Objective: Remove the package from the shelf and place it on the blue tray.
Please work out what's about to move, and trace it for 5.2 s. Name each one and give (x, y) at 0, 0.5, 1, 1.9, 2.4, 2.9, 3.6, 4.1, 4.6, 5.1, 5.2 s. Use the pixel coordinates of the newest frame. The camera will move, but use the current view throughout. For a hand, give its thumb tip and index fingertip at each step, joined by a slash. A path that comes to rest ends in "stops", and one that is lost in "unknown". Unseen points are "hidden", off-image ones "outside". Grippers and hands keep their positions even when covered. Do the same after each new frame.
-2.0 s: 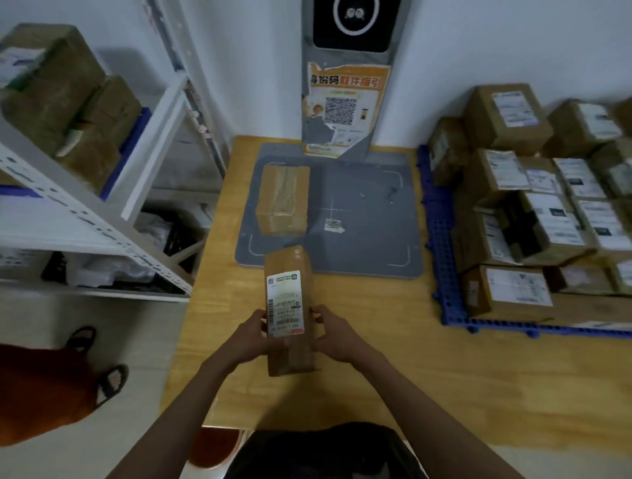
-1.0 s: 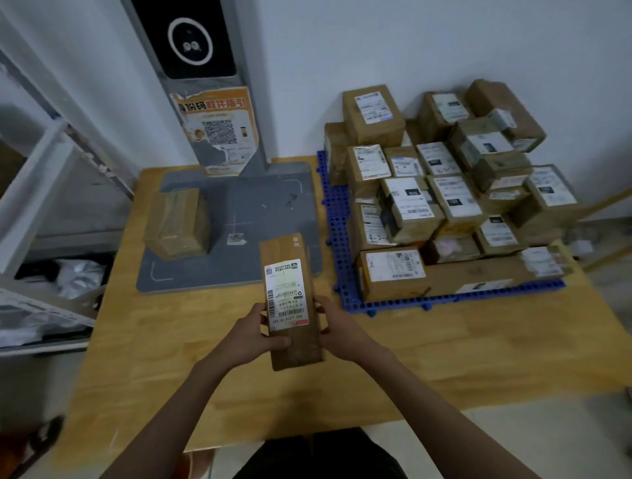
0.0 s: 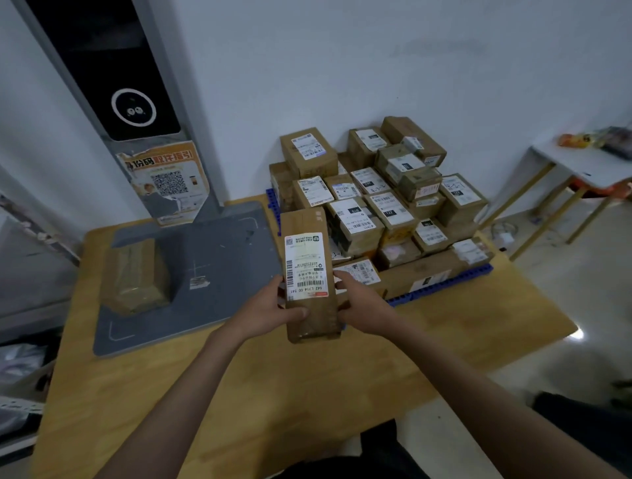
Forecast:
long cardboard box with white and red label: (309, 274) (347, 216) (379, 185) (378, 176) stops
left hand: (309, 309)/(297, 277) (364, 241)/(345, 216) (407, 195)/(396, 179) (405, 195)/(372, 166) (407, 196)/(375, 171) (407, 197)/(378, 178) (351, 238)/(319, 216) (273, 279)/(251, 264) (171, 316)/(156, 303) (127, 296)/(89, 286) (134, 287)/(104, 280)
right hand: (332, 310)/(326, 271) (378, 243)/(371, 210) (414, 198)/(400, 183) (405, 182)/(400, 170) (409, 192)/(404, 174) (413, 187)/(410, 175) (384, 216)/(369, 197) (310, 260)/(300, 242) (213, 306)/(212, 290) (158, 297)/(167, 275) (154, 299)/(164, 272)

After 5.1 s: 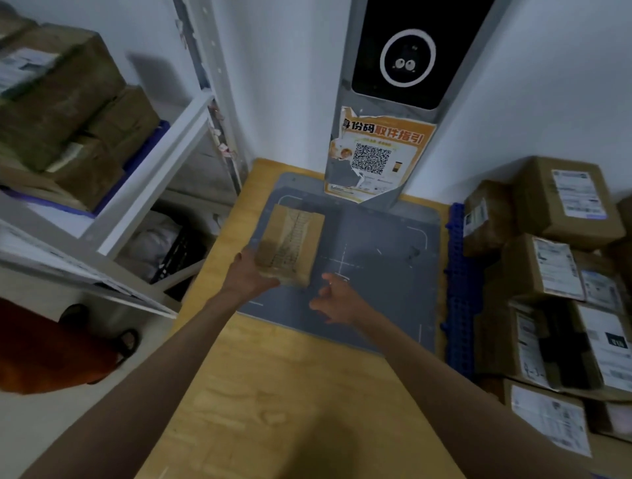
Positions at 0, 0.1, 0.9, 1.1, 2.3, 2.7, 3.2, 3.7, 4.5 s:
cardboard box with torn taped strip: (290, 245) (292, 245) (328, 259) (329, 274) (433, 339) (520, 388) outside outside outside
left hand: (282, 281)/(251, 244) (293, 276)/(267, 245) (316, 267)/(296, 218) (320, 290)/(306, 250) (422, 400)/(424, 335) outside/(538, 407) outside outside outside
right hand: (311, 304)/(324, 274) (306, 302)/(322, 268) (339, 290)/(365, 245) (355, 306)/(367, 256) (474, 416)/(503, 355) outside outside outside outside

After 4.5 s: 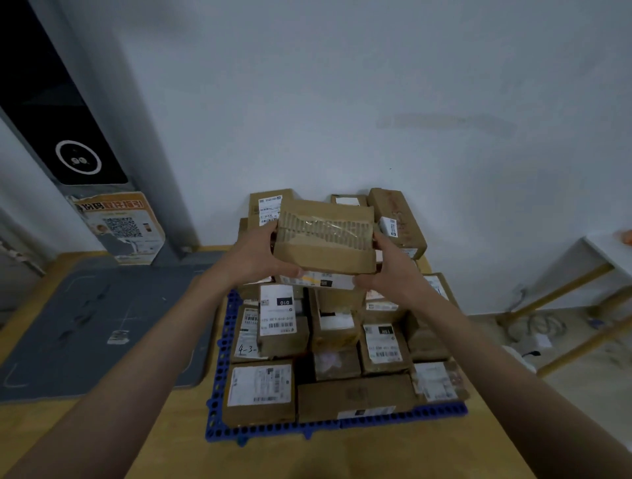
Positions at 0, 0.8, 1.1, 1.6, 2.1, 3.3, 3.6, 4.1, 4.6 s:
cardboard box with torn taped strip: (325, 242) (337, 168) (334, 176) (322, 186) (307, 195) (310, 206) stops
left hand: (302, 273)/(293, 231) (317, 185)/(310, 147) (316, 174)/(300, 162) (318, 192)/(313, 172) (301, 200)/(296, 185) (298, 227)/(281, 205) (299, 223)/(284, 205) (303, 239)/(294, 230) (249, 343)/(234, 333)
right hand: (350, 277)/(360, 231) (366, 194)/(378, 167) (354, 194)/(363, 178) (340, 195)/(345, 190) (327, 201)/(330, 195) (323, 210)/(327, 211) (326, 212)/(331, 214) (331, 227)/(337, 216) (311, 351)/(320, 365)

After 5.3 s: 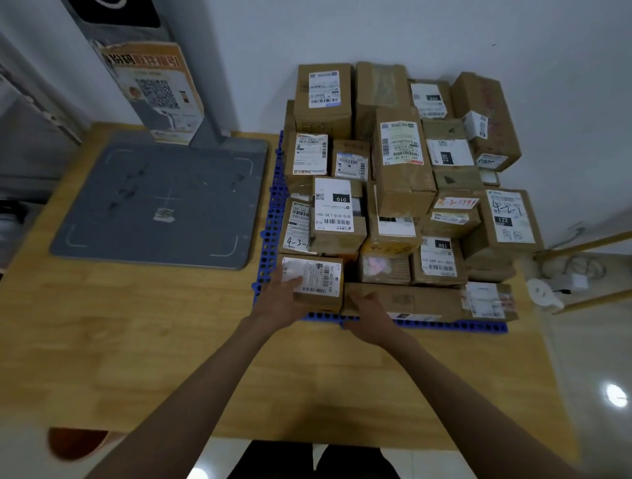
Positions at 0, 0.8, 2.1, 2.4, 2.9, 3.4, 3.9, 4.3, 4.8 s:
left hand: (308, 308)/(300, 274) (306, 269)/(286, 231) (299, 165)/(290, 146) (303, 166)/(303, 149) (288, 155)/(294, 164) (291, 152)/(306, 171) (282, 133)/(288, 141) (286, 141)/(287, 125) (292, 139)/(289, 126)
right hand: (343, 324)/(347, 296) (343, 248)/(344, 221) (307, 167)/(317, 148) (306, 169)/(317, 155) (312, 170)/(319, 159) (311, 167)/(319, 158) (311, 169)/(319, 155) (311, 170)/(320, 156) (310, 172)/(320, 149)

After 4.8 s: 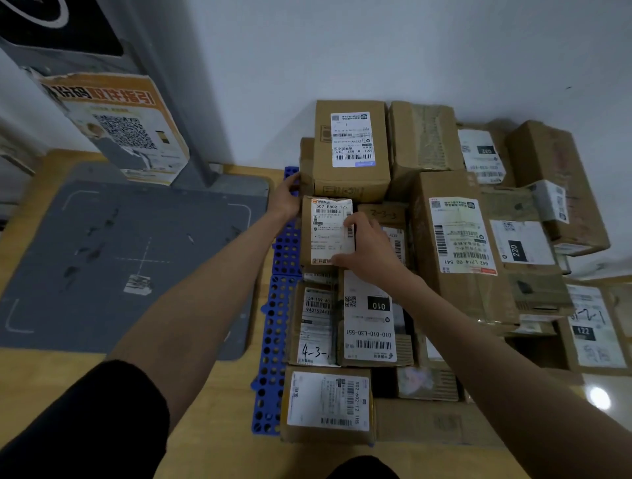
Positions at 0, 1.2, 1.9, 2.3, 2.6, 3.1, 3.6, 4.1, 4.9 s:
left hand: (304, 195)/(299, 175) (383, 232)/(399, 221) (512, 379)/(511, 381) (553, 418)/(549, 412) (577, 429)/(569, 413) (557, 414)/(540, 400) (551, 407)/(534, 394) (556, 413)/(537, 398) outside
right hand: (332, 256)/(345, 223) (469, 313)/(475, 261) (600, 452)/(597, 444) outside/(631, 453) outside (601, 436)/(588, 423) (595, 407)/(585, 395) (597, 406)/(572, 368) (624, 283)/(614, 280)

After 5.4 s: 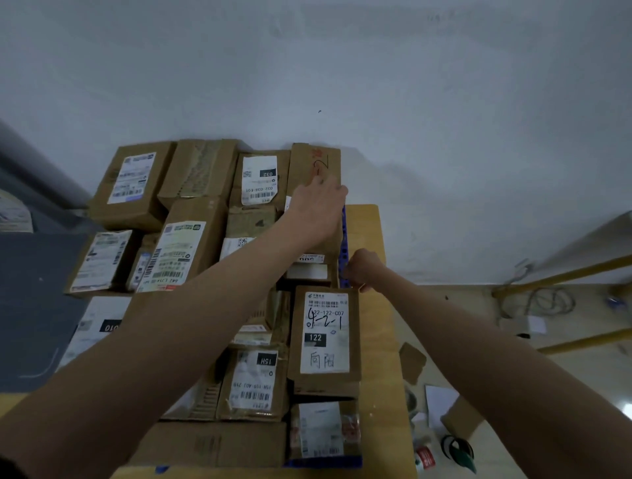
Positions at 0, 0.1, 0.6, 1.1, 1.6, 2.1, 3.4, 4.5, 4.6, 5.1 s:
left hand: (323, 205)/(337, 188) (317, 207)/(332, 185) (315, 218)/(327, 195) (315, 219)/(326, 193) (314, 219)/(326, 189) (314, 221)/(326, 190) (311, 220)/(326, 191) (326, 187)/(334, 166) (327, 188)/(335, 168) (331, 191)/(335, 167)
right hand: (345, 275)/(351, 278) (342, 276)/(348, 278) (340, 270)/(343, 269) (340, 272)/(342, 272) (337, 269)/(342, 272) (343, 270)/(347, 273) (342, 294)/(341, 305) (334, 220)/(336, 232) (335, 221)/(338, 233) (337, 225)/(340, 233)

